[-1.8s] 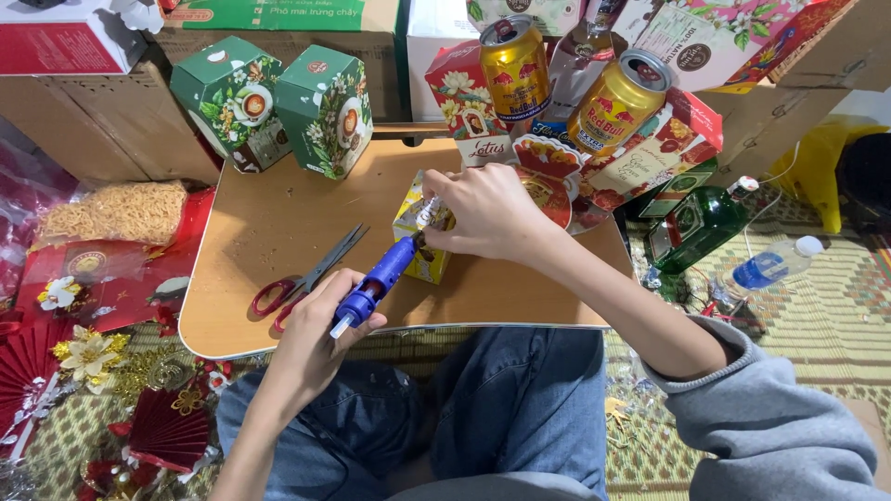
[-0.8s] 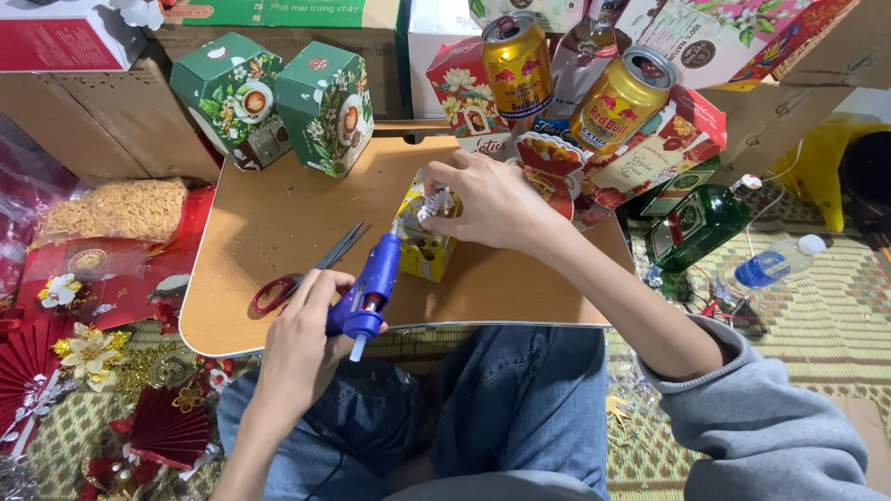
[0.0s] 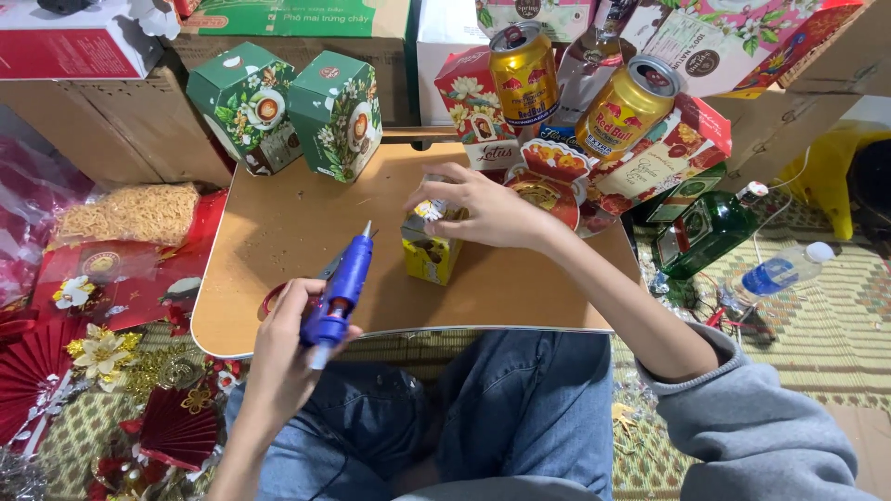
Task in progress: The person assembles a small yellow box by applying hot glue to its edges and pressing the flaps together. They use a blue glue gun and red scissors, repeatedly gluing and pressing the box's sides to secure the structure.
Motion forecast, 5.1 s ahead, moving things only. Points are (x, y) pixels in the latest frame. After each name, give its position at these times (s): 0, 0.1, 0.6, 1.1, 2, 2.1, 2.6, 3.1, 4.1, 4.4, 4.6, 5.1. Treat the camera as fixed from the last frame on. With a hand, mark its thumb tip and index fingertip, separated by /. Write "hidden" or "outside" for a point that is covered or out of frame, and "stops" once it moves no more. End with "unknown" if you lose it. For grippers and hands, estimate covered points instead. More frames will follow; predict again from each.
blue hot glue gun: (341, 289) (327, 290) (309, 278) (322, 281) (391, 316) (392, 317) (391, 316) (403, 309) (399, 305) (391, 307) (386, 305) (372, 299)
left hand: (364, 336)/(335, 296) (341, 330)/(339, 295) (312, 311)/(330, 290) (326, 314)/(344, 300) (406, 359)/(387, 324) (409, 358)/(388, 323) (409, 359)/(386, 323) (416, 351)/(399, 321) (416, 342)/(388, 332) (407, 345)/(382, 311) (405, 344)/(379, 313) (395, 339)/(367, 312)
right hand: (434, 229)/(412, 210) (428, 230)/(412, 205) (482, 259)/(442, 194) (464, 280)/(441, 193) (463, 263)/(446, 204) (464, 255)/(446, 202) (459, 252)/(446, 208) stops

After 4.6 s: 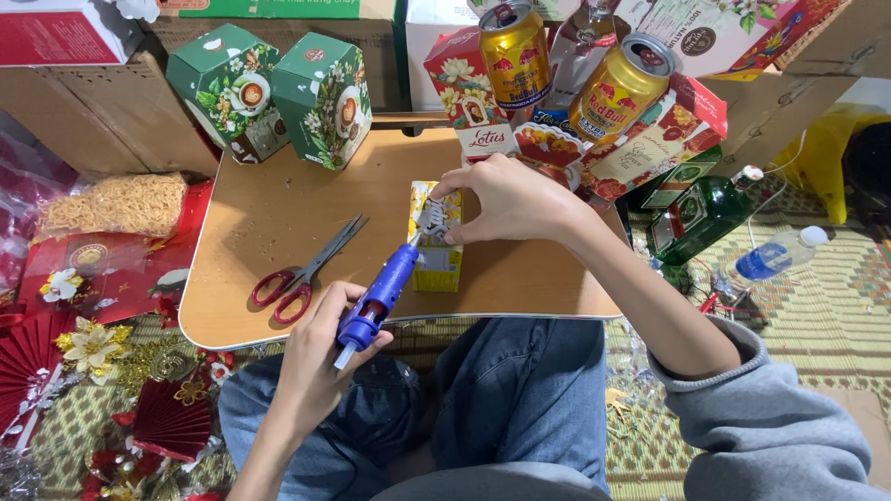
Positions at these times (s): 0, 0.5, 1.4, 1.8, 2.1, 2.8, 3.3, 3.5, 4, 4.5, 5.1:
blue hot glue gun: (379, 296) (364, 290) (358, 289) (353, 290) stops
left hand: (399, 335)/(372, 304) (388, 331)/(359, 304) (379, 331)/(355, 300) stops
right hand: (458, 238)/(441, 199) (458, 237)/(442, 196) (450, 240)/(444, 198) (448, 216)/(444, 197) (457, 189)/(455, 197) (452, 188)/(458, 200) (482, 195)/(481, 202) (489, 185)/(483, 192) (490, 167)/(481, 176) (472, 166)/(474, 184) (495, 268)/(504, 249)

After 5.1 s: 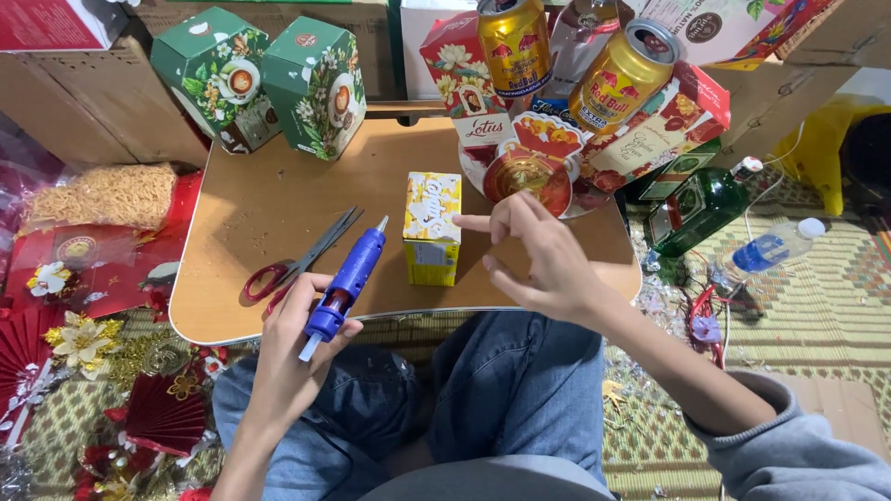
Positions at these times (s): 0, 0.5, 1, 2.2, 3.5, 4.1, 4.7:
blue hot glue gun: (347, 283) (346, 284) (345, 284) (348, 282) (377, 302) stops
left hand: (374, 323)/(347, 296) (374, 325)/(345, 296) (372, 327)/(345, 297) (378, 326)/(350, 295) (396, 346)/(371, 309) stops
right hand: (496, 263)/(504, 243) (483, 277)/(487, 257) (481, 270)/(480, 246) (476, 217)/(468, 202) (430, 231)/(434, 207) (430, 237)/(430, 207) (440, 235)/(429, 223)

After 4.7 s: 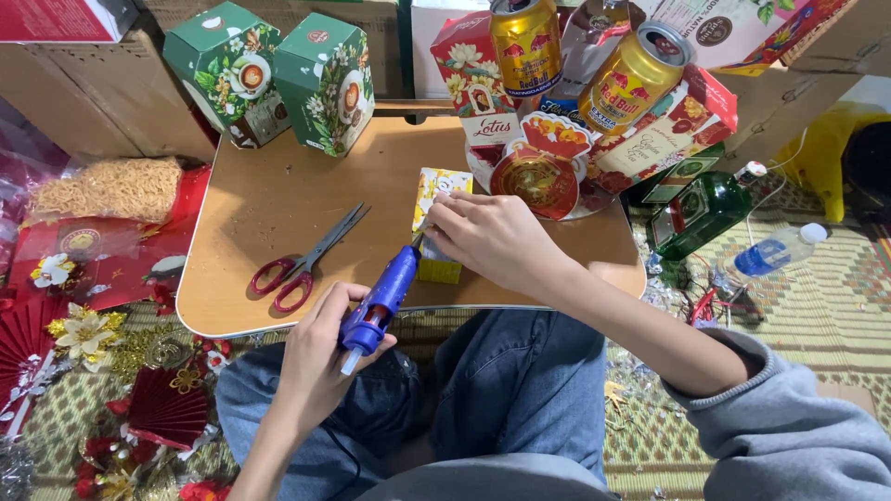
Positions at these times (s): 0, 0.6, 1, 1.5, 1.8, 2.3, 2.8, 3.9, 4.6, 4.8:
blue hot glue gun: (381, 299) (383, 296) (386, 299) (396, 308) (401, 309) (390, 312) (346, 299) (231, 241) (239, 244) (239, 244)
left hand: (400, 339)/(370, 302) (403, 335)/(370, 308) (401, 334)/(366, 309) (391, 345)/(365, 308) (381, 351)/(367, 307) (383, 348)/(358, 302) (335, 341)/(311, 293) (231, 271)/(198, 244) (384, 242)/(394, 195) (407, 235)/(408, 231)
right hand: (447, 232)/(436, 220) (453, 221)/(452, 213) (453, 222)/(449, 211) (439, 224)/(449, 216) (436, 224)/(450, 215) (434, 223)/(452, 216) (429, 221)/(456, 216) (426, 220)/(455, 211) (460, 196)/(451, 185) (458, 191)/(453, 170)

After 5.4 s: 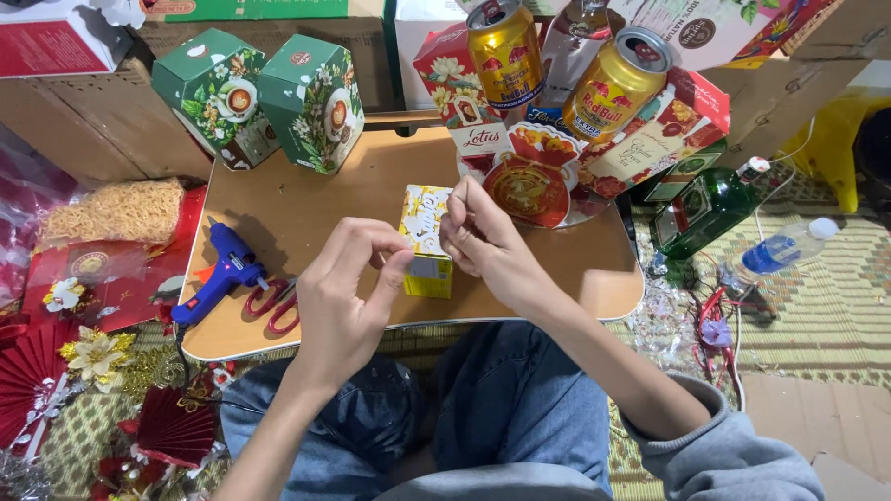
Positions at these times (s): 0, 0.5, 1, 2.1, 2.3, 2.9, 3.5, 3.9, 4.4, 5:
left hand: (410, 250)/(410, 258) (395, 263)/(373, 247) (388, 259)/(379, 289) (410, 265)/(409, 240) (414, 264)/(410, 240) (430, 263)/(419, 250) (426, 274)/(416, 249) (427, 271)/(421, 246) (418, 263)/(424, 229) (429, 257)/(428, 236)
right hand: (449, 213)/(453, 219) (456, 233)/(478, 199) (466, 228)/(475, 226) (433, 256)/(450, 222) (432, 261)/(429, 219) (437, 251)/(434, 234) (439, 259)/(431, 244) (439, 259)/(435, 244) (432, 257)/(427, 243) (431, 255)/(426, 239)

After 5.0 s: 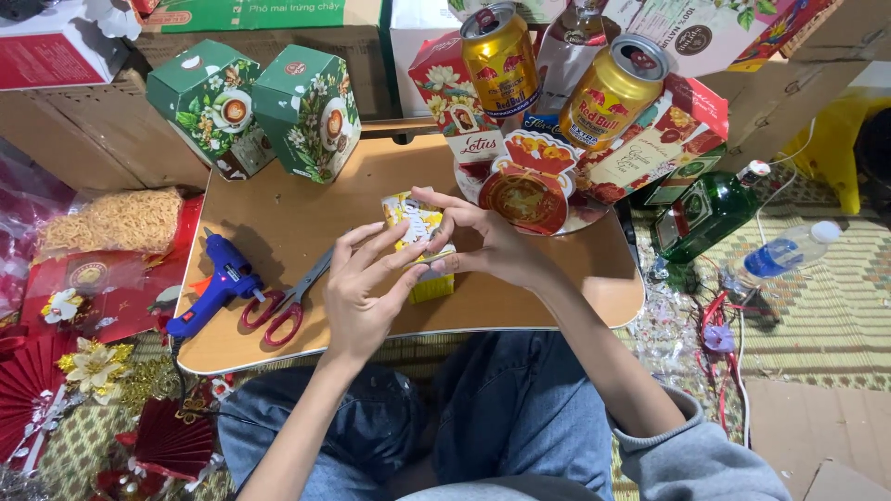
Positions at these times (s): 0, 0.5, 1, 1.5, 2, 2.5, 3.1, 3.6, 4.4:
left hand: (427, 267)/(425, 246) (424, 259)/(426, 254) (425, 260)/(422, 258) (402, 295)/(400, 287) (399, 293)/(396, 281) (413, 301)/(412, 289) (422, 336)/(432, 300) (403, 337)/(407, 318) (415, 267)/(408, 234)
right hand: (428, 265)/(423, 249) (431, 265)/(424, 251) (428, 265)/(424, 250) (427, 267)/(422, 250) (449, 242)/(453, 225) (408, 312)/(407, 301) (422, 324)/(427, 324) (445, 312)/(450, 321) (448, 293)/(446, 309)

